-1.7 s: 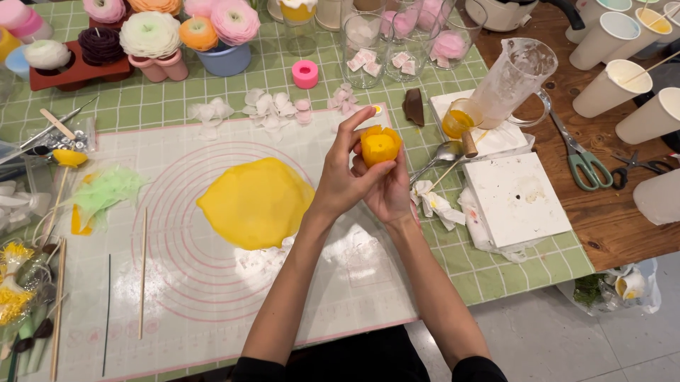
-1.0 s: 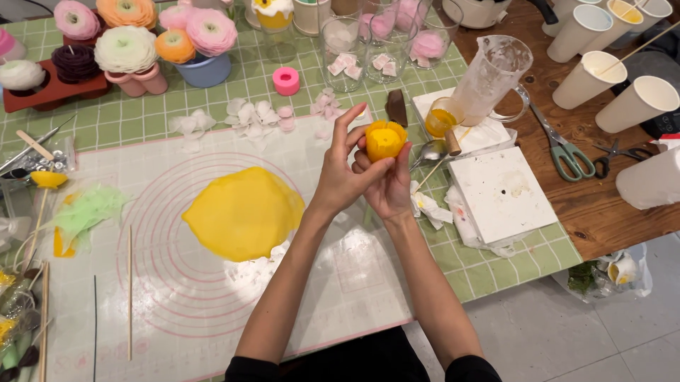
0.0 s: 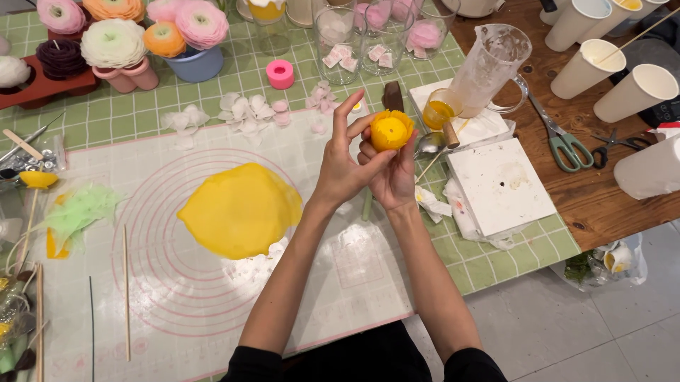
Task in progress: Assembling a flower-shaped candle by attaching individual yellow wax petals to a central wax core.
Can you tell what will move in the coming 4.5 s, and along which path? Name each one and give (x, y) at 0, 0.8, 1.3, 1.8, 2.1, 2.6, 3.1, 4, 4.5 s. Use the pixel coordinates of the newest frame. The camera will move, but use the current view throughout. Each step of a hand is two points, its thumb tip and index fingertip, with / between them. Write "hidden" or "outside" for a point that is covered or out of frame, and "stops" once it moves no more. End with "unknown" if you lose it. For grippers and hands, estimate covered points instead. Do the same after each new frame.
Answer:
yellow wax flower candle: (391, 131) (376, 124) (376, 126) (380, 133) (383, 141) (387, 143) (388, 140) (388, 137) (385, 135)
left hand: (393, 155)/(359, 93) (380, 144)/(339, 84) (385, 150)/(351, 90) (386, 161)/(374, 110) (374, 140)/(374, 122) (380, 150)/(380, 119) (392, 159)/(390, 124) (382, 152)/(386, 136) (385, 152)/(386, 143)
right hand: (420, 131)/(372, 128) (394, 136)/(375, 116) (398, 132)/(374, 118) (404, 132)/(375, 118) (407, 129)/(374, 128) (410, 125)/(376, 132) (414, 128)/(382, 129) stops

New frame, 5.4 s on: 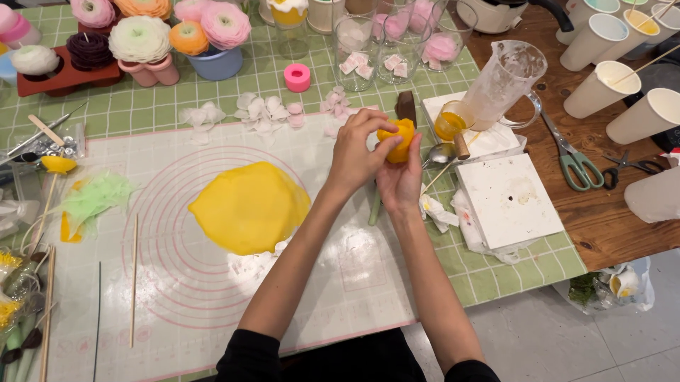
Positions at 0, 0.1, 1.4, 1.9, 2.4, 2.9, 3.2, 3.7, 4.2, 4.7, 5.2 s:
yellow wax flower candle: (398, 141) (396, 142) (386, 141) (386, 138) (394, 153) (391, 155) (394, 156) stops
left hand: (398, 142)/(393, 131) (395, 140)/(390, 133) (389, 146)/(385, 134) (390, 150)/(385, 111) (400, 178)/(397, 163) (393, 182)/(390, 174) (392, 179)/(388, 169) (381, 156)/(375, 146) (379, 147)/(378, 138) (382, 153)/(379, 144) (387, 144)/(385, 140)
right hand: (423, 137)/(398, 128) (423, 137)/(395, 127) (397, 146)/(384, 127) (405, 141)/(381, 129) (420, 141)/(380, 140) (414, 141)/(385, 144) (412, 141)/(387, 152) (411, 139)/(386, 152) (408, 140)/(386, 155) (408, 142)/(391, 151) (409, 141)/(386, 147)

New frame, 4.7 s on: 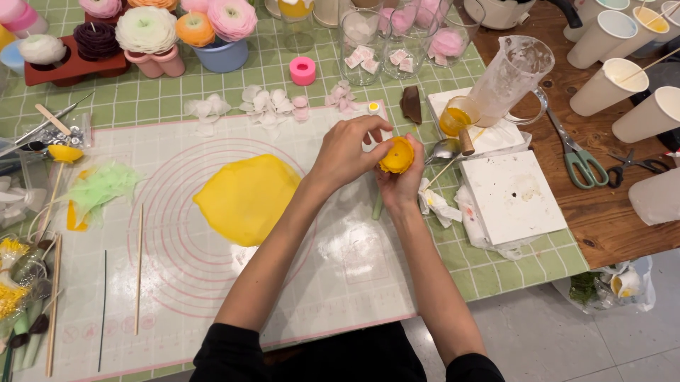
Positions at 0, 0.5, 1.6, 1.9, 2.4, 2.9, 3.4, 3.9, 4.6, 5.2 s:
yellow wax flower candle: (396, 155) (399, 154) (396, 155) (395, 155) (399, 151) (395, 151) (409, 145) (406, 145) (398, 127) (411, 126)
left hand: (387, 146)/(385, 137) (393, 137)/(391, 133) (408, 152)/(398, 138) (409, 156)/(401, 138) (407, 157)/(407, 137) (411, 153)/(410, 141) (418, 163)/(417, 124) (411, 165)/(402, 126) (405, 146)/(390, 110) (411, 139)/(403, 107)
right hand: (413, 135)/(397, 144) (414, 135)/(391, 141) (414, 137)/(391, 140) (414, 136)/(393, 135) (421, 136)/(398, 129) (423, 141)/(405, 136) (438, 140)/(416, 129) (431, 140)/(400, 142) (421, 138)/(394, 126) (429, 135)/(404, 120)

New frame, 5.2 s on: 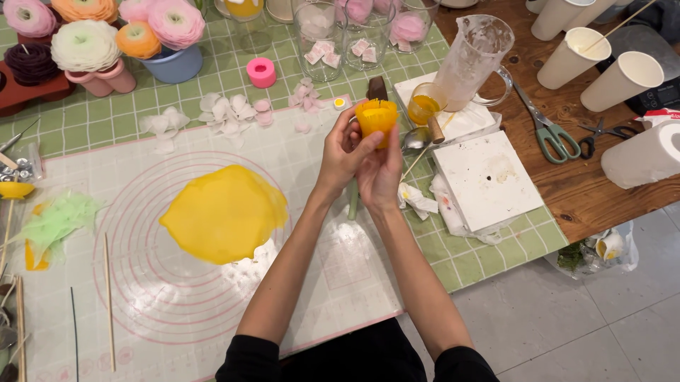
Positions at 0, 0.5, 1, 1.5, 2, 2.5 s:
yellow wax flower candle: (376, 121) (377, 119) (379, 128) (375, 142) (363, 138) (305, 158)
left hand: (378, 135)/(367, 103) (376, 133)/(369, 102) (375, 154)/(374, 104) (373, 169)/(374, 122) (363, 162)/(359, 122) (140, 168)/(129, 149)
right hand: (396, 129)/(370, 115) (394, 127)/(372, 115) (399, 132)/(372, 113) (414, 131)/(362, 130) (404, 130)/(352, 126) (313, 166)/(291, 150)

